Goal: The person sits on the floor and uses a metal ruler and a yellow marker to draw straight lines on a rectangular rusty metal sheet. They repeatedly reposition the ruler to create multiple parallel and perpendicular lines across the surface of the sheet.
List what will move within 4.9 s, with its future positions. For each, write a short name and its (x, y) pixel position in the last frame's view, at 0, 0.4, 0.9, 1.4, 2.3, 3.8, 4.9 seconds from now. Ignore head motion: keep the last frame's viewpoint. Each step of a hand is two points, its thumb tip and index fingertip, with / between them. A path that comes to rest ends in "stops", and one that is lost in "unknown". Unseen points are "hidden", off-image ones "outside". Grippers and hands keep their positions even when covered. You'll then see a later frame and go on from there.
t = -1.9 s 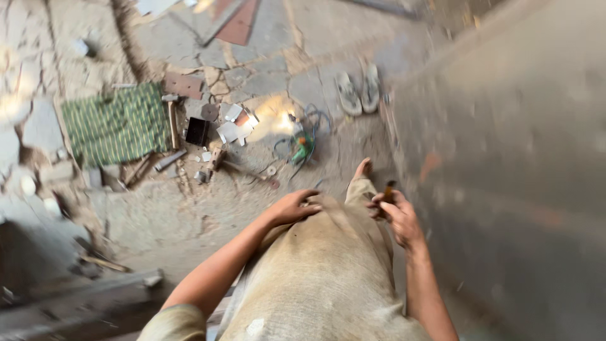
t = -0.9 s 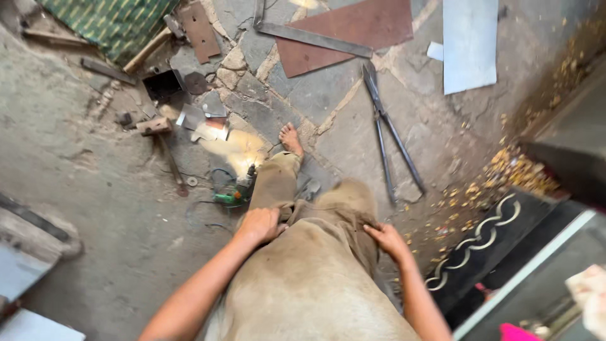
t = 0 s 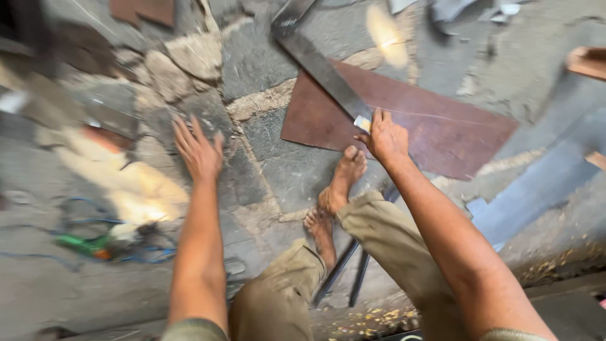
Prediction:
L-shaped metal ruler: (331, 81) (331, 81) (331, 81) (331, 81) (382, 48) (376, 15) (368, 16)
yellow marker tool: (365, 124) (391, 105) hidden hidden (430, 74) (441, 17) (397, 28)
left hand: (221, 133)/(193, 116) (232, 114)/(212, 100) (230, 120)/(214, 108) (223, 116)/(211, 103) outside (339, 5)/outside (337, 5)/outside
right hand: (359, 139)/(380, 114) (396, 110)/(398, 100) (394, 121)/(397, 116) (379, 173)/(376, 167) (417, 87)/(442, 62) (432, 31)/(445, 16) (400, 36)/(402, 26)

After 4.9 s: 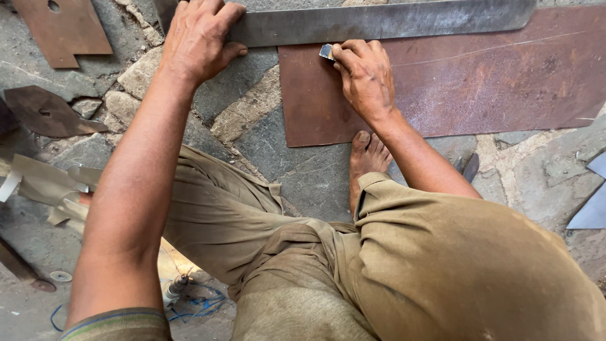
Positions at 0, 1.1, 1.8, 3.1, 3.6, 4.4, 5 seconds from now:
L-shaped metal ruler: (327, 25) (328, 25) (320, 30) (325, 30) (485, 43) (442, 73) (388, 42)
rectangular rusty metal sheet: (450, 81) (450, 81) (450, 81) (450, 81) (447, 75) (412, 83) (365, 90)
yellow marker tool: (329, 53) (340, 63) (328, 58) (348, 18) (542, 63) (481, 81) (433, 32)
left hand: (242, 51)/(237, 14) (242, 52)/(238, 12) (241, 55)/(238, 18) (244, 56)/(238, 9) (271, 49)/(250, 52) (204, 37)/(218, 56) (293, 32)/outside
right hand: (337, 61)/(335, 48) (346, 71)/(344, 57) (333, 66)/(333, 55) (352, 56)/(357, 9) (500, 79)/(545, 64) (450, 95)/(481, 72) (407, 63)/(433, 29)

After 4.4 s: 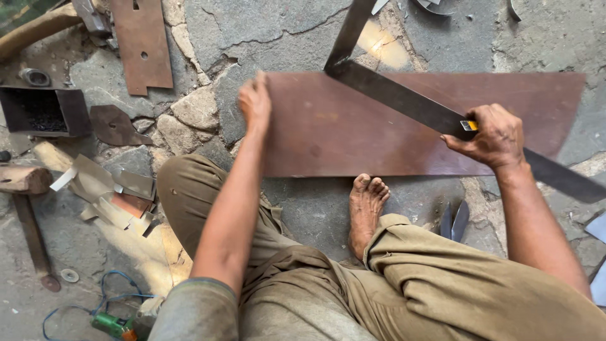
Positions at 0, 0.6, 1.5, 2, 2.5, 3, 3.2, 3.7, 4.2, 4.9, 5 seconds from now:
L-shaped metal ruler: (440, 118) (397, 90) (390, 82) (392, 79) (391, 83) (388, 82) (384, 83) (386, 82) (387, 83) (379, 81) (380, 82)
rectangular rusty metal sheet: (417, 125) (381, 120) stops
yellow marker tool: (471, 125) (433, 86) (431, 80) (521, 124) (432, 114) (420, 104) (416, 104) (421, 103) (446, 120) (455, 112) (456, 111)
left hand: (259, 72)/(264, 88) (330, 74)/(332, 51) (335, 66)/(333, 56) (307, 78)/(307, 58) (308, 81)/(310, 57) (308, 80)/(309, 59) (307, 80)/(308, 59) (307, 79)/(308, 61) (310, 79)/(310, 59) (304, 78)/(306, 59) (304, 78)/(305, 60)
right hand: (447, 135)/(471, 118) (414, 108)/(434, 84) (416, 104)/(431, 76) (519, 130)/(520, 119) (429, 120)/(437, 111) (419, 110)/(426, 101) (417, 112)/(421, 110) (420, 110)/(426, 103) (440, 126)/(449, 115) (453, 118)/(461, 109) (453, 118)/(461, 109)

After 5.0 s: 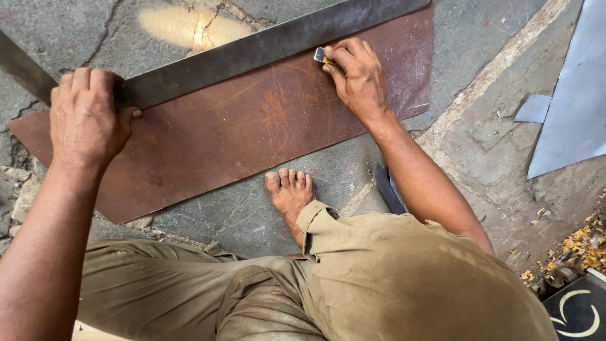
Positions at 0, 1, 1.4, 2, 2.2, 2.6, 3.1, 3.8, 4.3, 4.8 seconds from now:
L-shaped metal ruler: (227, 61) (224, 62) (220, 73) (276, 105) (278, 111) (273, 110) (237, 99) (209, 103) (208, 107) (218, 106)
rectangular rusty metal sheet: (237, 114) (237, 114) (237, 114) (282, 110) (273, 112) (257, 112) (308, 52) (261, 76) stops
yellow marker tool: (323, 57) (317, 58) (286, 50) (311, 103) (317, 111) (318, 116) (282, 96) (243, 87) (242, 81) (223, 129)
left hand: (131, 110)/(112, 91) (135, 108)/(112, 88) (131, 105)/(118, 90) (133, 183)/(91, 190) (153, 169)/(135, 172) (126, 177)/(104, 184) (171, 141)/(156, 142) (140, 147)/(111, 127) (143, 147)/(116, 125) (143, 149)/(119, 130)
right hand: (324, 66)/(327, 51) (322, 65)/(324, 55) (296, 80)/(295, 38) (296, 121)/(305, 90) (298, 134)/(310, 105) (297, 133)/(311, 105) (262, 118)/(271, 85) (245, 110)/(240, 78) (249, 103)/(239, 74) (228, 137)/(223, 123)

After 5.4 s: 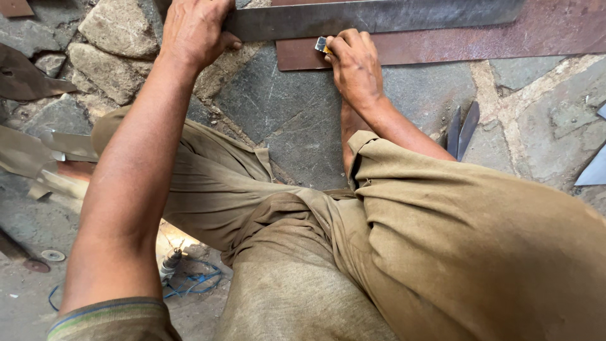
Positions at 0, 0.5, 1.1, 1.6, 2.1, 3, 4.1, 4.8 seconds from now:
L-shaped metal ruler: (327, 19) (328, 23) (326, 18) outside (395, 14) (365, 8) (363, 14) (362, 19)
rectangular rusty metal sheet: (450, 36) (450, 36) (450, 36) (437, 12) outside stops
yellow marker tool: (324, 45) (323, 48) (355, 0) hidden hidden (409, 2) (397, 41) (392, 46)
left hand: (240, 42)/(228, 11) (240, 45)/(226, 14) (232, 40)/(218, 6) (271, 40)/(251, 35) outside outside (266, 26)/outside (264, 29)/outside
right hand: (328, 56)/(329, 46) (328, 55)/(328, 45) (353, 39)/outside (491, 32)/(524, 2) (423, 40)/(446, 10) (400, 34)/outside (396, 51)/(403, 39) (394, 56)/(396, 47)

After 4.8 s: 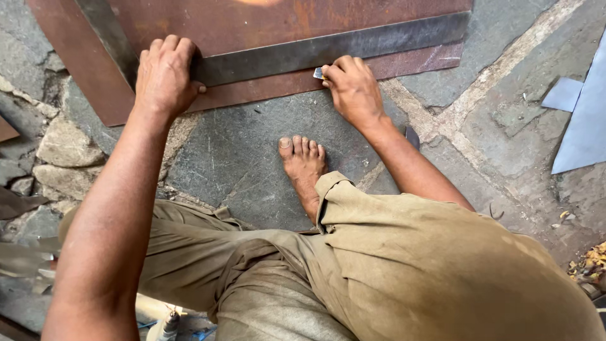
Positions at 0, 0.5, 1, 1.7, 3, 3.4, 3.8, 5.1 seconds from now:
L-shaped metal ruler: (289, 57) (286, 50) (286, 53) (292, 49) (344, 58) outside outside (246, 126)
rectangular rusty metal sheet: (260, 24) (260, 24) (260, 24) (260, 24) (301, 4) (296, 94) (158, 83) (208, 59)
yellow marker tool: (321, 74) (388, 69) (370, 61) hidden (408, 95) hidden hidden (318, 115)
left hand: (203, 87)/(190, 53) (204, 83)/(191, 48) (210, 87)/(195, 51) (204, 84)/(194, 49) (128, 32)/(56, 24) (106, 140)/(110, 117) (86, 232)/(76, 217) (188, 153)/(168, 126)
right hand: (325, 81)/(325, 74) (382, 76)/(387, 63) (370, 69)/(374, 58) (376, 78)/(372, 69) (380, 102)/(408, 88) (444, 95)/(468, 91) (460, 96)/(490, 86) (317, 127)/(308, 101)

